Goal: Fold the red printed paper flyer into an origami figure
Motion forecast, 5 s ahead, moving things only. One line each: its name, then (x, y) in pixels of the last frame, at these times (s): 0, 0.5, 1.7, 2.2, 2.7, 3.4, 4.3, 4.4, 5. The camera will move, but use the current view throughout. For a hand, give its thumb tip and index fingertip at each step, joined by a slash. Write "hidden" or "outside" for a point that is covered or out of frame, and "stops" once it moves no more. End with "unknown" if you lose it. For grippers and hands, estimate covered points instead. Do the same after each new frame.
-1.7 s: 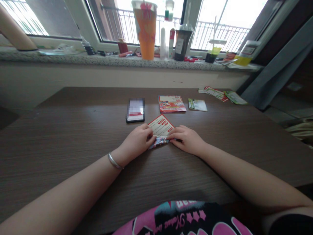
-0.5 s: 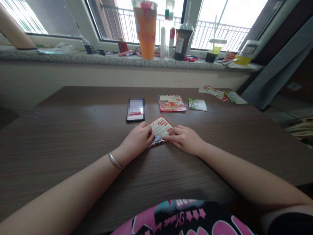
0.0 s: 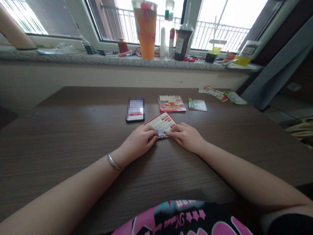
left hand: (157, 137)/(158, 138) (157, 141)/(159, 138) (163, 147)/(165, 136) (163, 147)/(168, 137) (162, 149)/(167, 137) stops
right hand: (172, 137)/(166, 136) (172, 137)/(166, 135) (174, 136)/(172, 136) (173, 138)/(169, 139) (172, 140)/(168, 138) (176, 138)/(172, 138) (190, 132)/(185, 137) (192, 132)/(188, 137) (181, 135)/(177, 134)

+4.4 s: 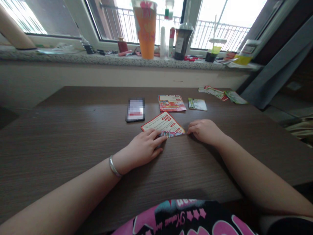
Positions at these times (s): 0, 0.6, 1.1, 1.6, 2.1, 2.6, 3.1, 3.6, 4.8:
red printed paper flyer: (163, 125) (162, 125) (162, 124) (162, 124) (162, 125) (162, 126) (167, 130) (168, 138) (168, 131)
left hand: (163, 149)/(167, 138) (163, 149)/(168, 138) (163, 148)/(168, 138) (158, 146)/(162, 140) (150, 142)/(156, 144) (150, 141)/(152, 144) (158, 145)/(158, 142) (161, 146)/(161, 142) (162, 148)/(165, 136)
right hand: (193, 131)/(188, 136) (181, 134)/(178, 132) (176, 137)/(172, 139) (176, 137)/(173, 139) (178, 137)/(174, 139) (178, 138)/(174, 139) (181, 131)/(174, 130) (179, 133)/(174, 132) (177, 146)/(169, 140)

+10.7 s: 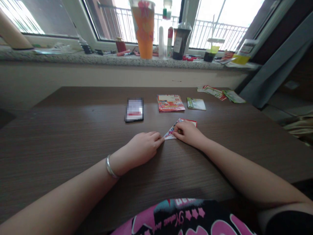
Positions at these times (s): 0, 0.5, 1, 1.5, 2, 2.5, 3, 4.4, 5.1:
red printed paper flyer: (176, 129) (176, 129) (176, 128) (171, 125) (169, 124) (168, 124) (168, 123) (166, 125) (166, 126)
left hand: (156, 146)/(164, 141) (153, 146)/(161, 144) (160, 148)/(169, 138) (161, 151)/(167, 140) (161, 151)/(167, 140) (161, 150)/(167, 141) (162, 149)/(167, 142) (159, 152)/(163, 148) (158, 153)/(161, 149)
right hand: (173, 133)/(176, 134) (173, 133)/(177, 134) (173, 134)/(176, 135) (173, 134)/(171, 134) (171, 142)/(166, 140) (171, 140)/(167, 140) (173, 137)/(170, 136) (178, 131)/(174, 130) (182, 127)/(180, 123)

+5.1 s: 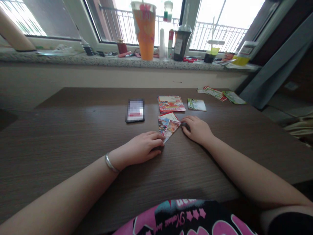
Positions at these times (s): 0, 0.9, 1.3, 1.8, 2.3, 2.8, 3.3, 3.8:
red printed paper flyer: (168, 125) (168, 124) (169, 125) (167, 129) (165, 135) stops
left hand: (161, 152)/(164, 148) (162, 151)/(165, 149) (162, 150)/(166, 150) (165, 150)/(171, 146) (164, 149)/(164, 130) (164, 152)/(162, 130) (163, 150)/(161, 129) (164, 150)/(161, 126)
right hand: (184, 127)/(181, 123) (180, 131)/(175, 129) (182, 128)/(180, 123) (176, 132)/(174, 124) (175, 136)/(170, 127) (175, 134)/(170, 120) (176, 136)/(172, 131) (176, 143)/(167, 135)

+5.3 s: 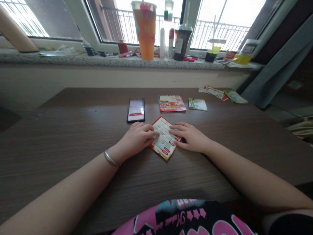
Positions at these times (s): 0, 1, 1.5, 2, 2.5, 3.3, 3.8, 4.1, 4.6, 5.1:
red printed paper flyer: (164, 138) (163, 138) (163, 132) (163, 128) (163, 130) (164, 128) (165, 132) (164, 131) (164, 132) (164, 128)
left hand: (155, 138)/(159, 136) (146, 141)/(147, 141) (144, 142)/(144, 141) (151, 133)/(145, 133) (149, 133)/(146, 129) (150, 131)/(151, 132) (152, 139)/(156, 140) (155, 144)/(157, 142) (155, 146)/(158, 142) (157, 148)/(158, 144)
right hand: (175, 143)/(168, 133) (180, 140)/(175, 137) (182, 135)/(179, 137) (177, 132)/(177, 126) (176, 133)/(177, 126) (181, 131)/(178, 130) (178, 139)/(176, 141) (176, 142)/(174, 143) (177, 141)/(175, 144) (177, 139)/(175, 141)

